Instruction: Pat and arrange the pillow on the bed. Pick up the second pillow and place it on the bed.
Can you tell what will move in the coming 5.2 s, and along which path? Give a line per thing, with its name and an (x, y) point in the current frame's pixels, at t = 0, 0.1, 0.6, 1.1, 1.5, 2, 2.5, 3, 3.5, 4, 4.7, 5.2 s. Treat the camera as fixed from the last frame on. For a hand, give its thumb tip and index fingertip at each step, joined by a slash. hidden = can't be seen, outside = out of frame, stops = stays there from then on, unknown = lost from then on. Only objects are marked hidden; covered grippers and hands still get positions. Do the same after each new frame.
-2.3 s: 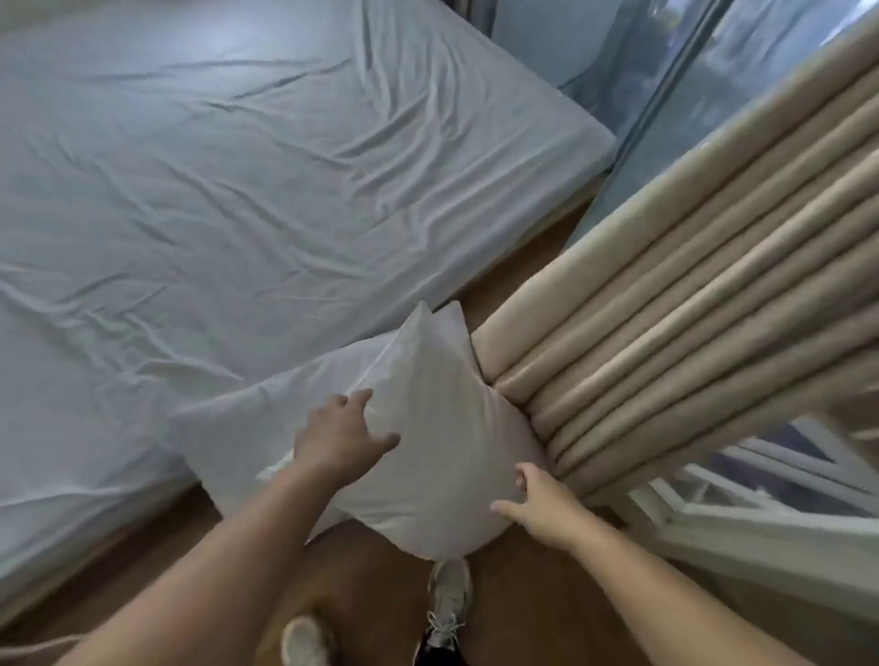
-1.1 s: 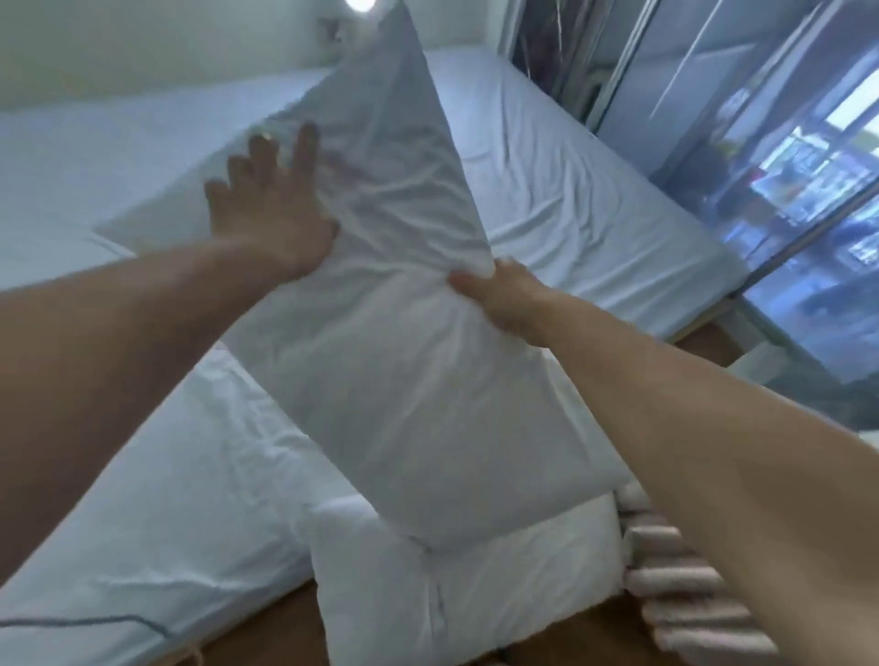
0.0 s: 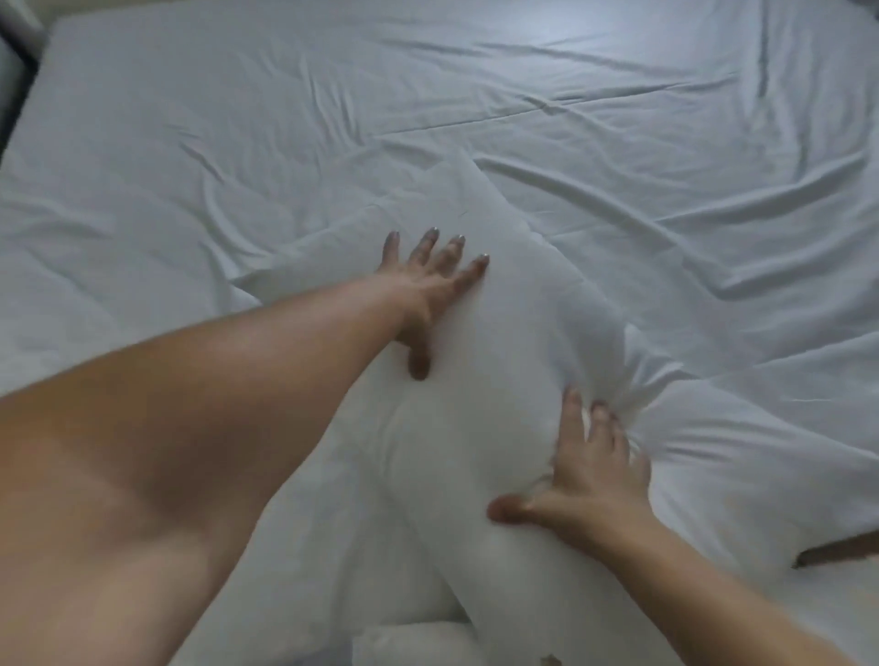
white pillow: (508, 412) (510, 414) (376, 337) (260, 346) (312, 338) (176, 204) (102, 142) stops
white pillow: (415, 645) (415, 645) (415, 645) (415, 645) (415, 645) (415, 645) (415, 645) (415, 645) outside hidden (359, 194) (327, 55)
left hand: (421, 376)/(480, 254) (423, 372)/(489, 277) (286, 294)/(290, 252) (139, 295)/(122, 275) (259, 301)/(220, 267) outside (117, 165)/(119, 143) outside/(635, 617) outside (842, 592)/outside (284, 168)/(284, 166) outside
right hand: (489, 507)/(578, 385) (494, 482)/(565, 401) (510, 268)/(506, 263) (234, 285)/(319, 245) (291, 301)/(358, 261) (122, 11)/(162, 1) (191, 176)/(242, 159) outside outside outside (466, 140)/(490, 127) (153, 69)/(214, 64)

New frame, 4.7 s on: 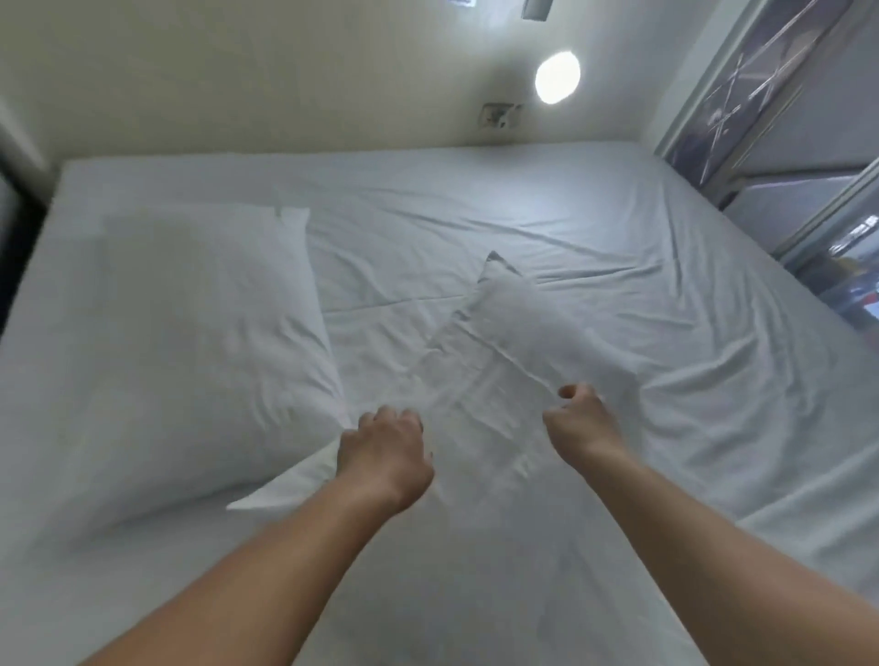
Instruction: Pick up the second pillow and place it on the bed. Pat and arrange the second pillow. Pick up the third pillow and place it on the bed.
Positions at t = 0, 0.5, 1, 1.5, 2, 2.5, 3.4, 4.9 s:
white pillow: (192, 357) (192, 357) (235, 319) (154, 214) (168, 263) (171, 270) (192, 258) (161, 252)
white pillow: (501, 481) (446, 337) hidden hidden hidden hidden hidden (456, 470)
left hand: (429, 443)/(414, 426) (76, 349)/(74, 331) (199, 322)/(159, 310) (69, 171)/(25, 162) (155, 248)/(125, 232) (136, 228)/(103, 221) (174, 226)/(157, 206) (433, 452)/(397, 400)
right hand: (555, 413)/(561, 390) (287, 323)/(323, 303) (244, 307)/(280, 295) (178, 162)/(217, 151) (178, 245)/(228, 230) (166, 237)/(214, 215) (191, 214)/(213, 199) (498, 424)/(551, 439)

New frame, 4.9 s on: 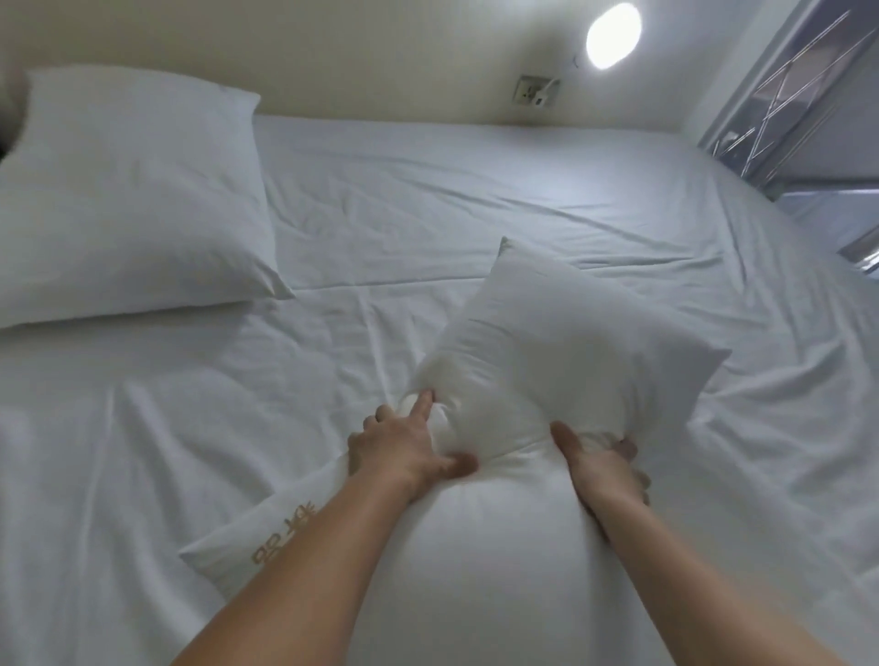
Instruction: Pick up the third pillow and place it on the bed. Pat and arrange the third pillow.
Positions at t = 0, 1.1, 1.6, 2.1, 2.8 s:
white pillow: (522, 488) (195, 492) (182, 565) (83, 641) (42, 615)
left hand: (479, 460)/(426, 390) (223, 510)/(26, 563) outside outside outside
right hand: (560, 427)/(626, 449) (264, 409)/(320, 347) (223, 338)/(257, 355) (191, 502)/(269, 487) (218, 443)/(254, 442)

